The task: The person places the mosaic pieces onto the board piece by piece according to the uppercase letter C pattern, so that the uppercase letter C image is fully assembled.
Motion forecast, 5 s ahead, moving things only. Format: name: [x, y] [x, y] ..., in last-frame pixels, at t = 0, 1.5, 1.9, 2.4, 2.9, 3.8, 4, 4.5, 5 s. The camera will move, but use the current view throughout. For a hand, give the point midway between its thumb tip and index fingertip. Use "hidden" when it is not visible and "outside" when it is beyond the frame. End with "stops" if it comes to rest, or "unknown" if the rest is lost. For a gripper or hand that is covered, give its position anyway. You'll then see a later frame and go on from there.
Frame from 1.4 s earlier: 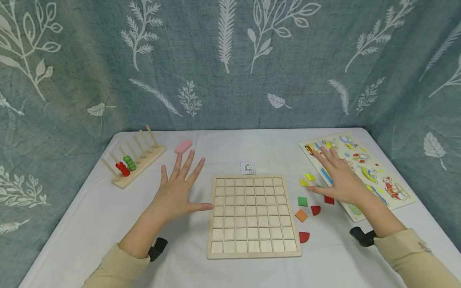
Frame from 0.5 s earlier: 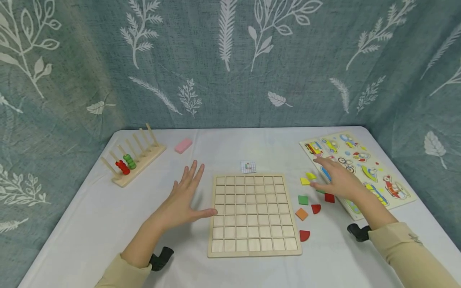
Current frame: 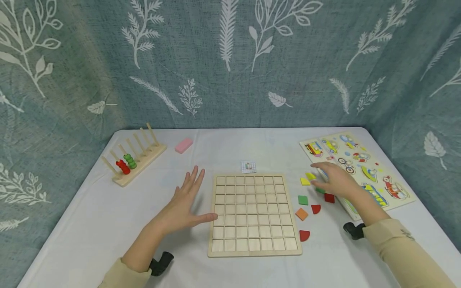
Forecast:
yellow quarter-circle tile: [311, 176] [311, 176] [310, 175] [311, 175] [311, 175] [311, 173] [311, 173] [308, 174] [301, 174]
right hand: [300, 173] [297, 175] [297, 175] [297, 176] [298, 176] [298, 174] [298, 174] [295, 174] [290, 175]

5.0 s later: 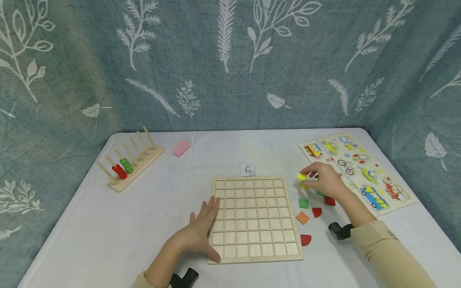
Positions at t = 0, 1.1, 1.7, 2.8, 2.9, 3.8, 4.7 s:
yellow quarter-circle tile: [302, 177] [282, 180] [270, 183] [248, 188] [245, 189] [240, 193] [240, 193]
right hand: [290, 177] [272, 180] [261, 182] [239, 187] [236, 189] [231, 192] [231, 192]

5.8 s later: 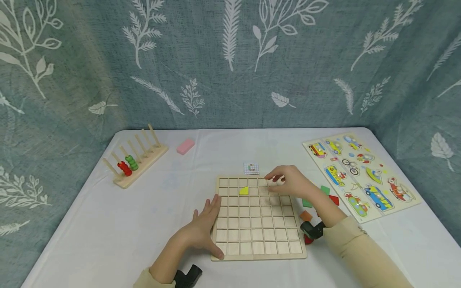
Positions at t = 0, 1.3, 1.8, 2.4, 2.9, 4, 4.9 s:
right hand: [257, 182] [288, 185] [300, 187] [311, 192] [318, 193] [319, 199] [319, 197]

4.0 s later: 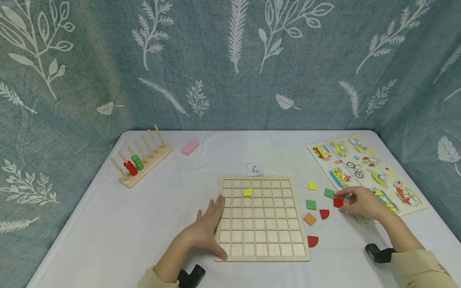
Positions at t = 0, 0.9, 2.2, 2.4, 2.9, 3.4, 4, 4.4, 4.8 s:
red square tile: [338, 202] [337, 200] [307, 194] [301, 193] [291, 194] [281, 194] [270, 190] [263, 189] [258, 190]
right hand: [323, 201] [323, 199] [295, 193] [289, 192] [279, 194] [269, 194] [258, 189] [251, 188] [247, 189]

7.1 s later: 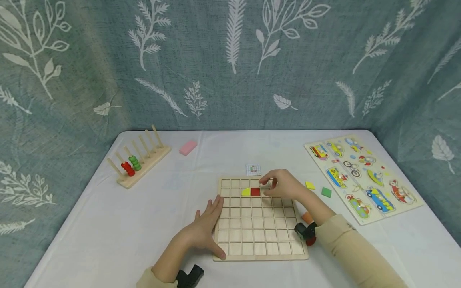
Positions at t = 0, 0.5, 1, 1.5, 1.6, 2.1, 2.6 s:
right hand: [252, 187] [266, 184] [278, 183] [289, 184] [291, 184] [296, 183] [296, 185]

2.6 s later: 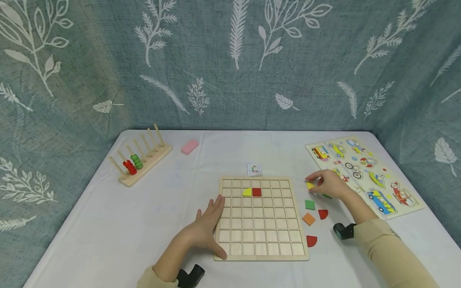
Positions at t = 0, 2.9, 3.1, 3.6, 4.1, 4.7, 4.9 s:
yellow quarter-circle tile: [310, 186] [285, 186] [281, 186] [271, 187] [267, 189] stops
right hand: [296, 184] [272, 187] [268, 186] [259, 187] [254, 189] stops

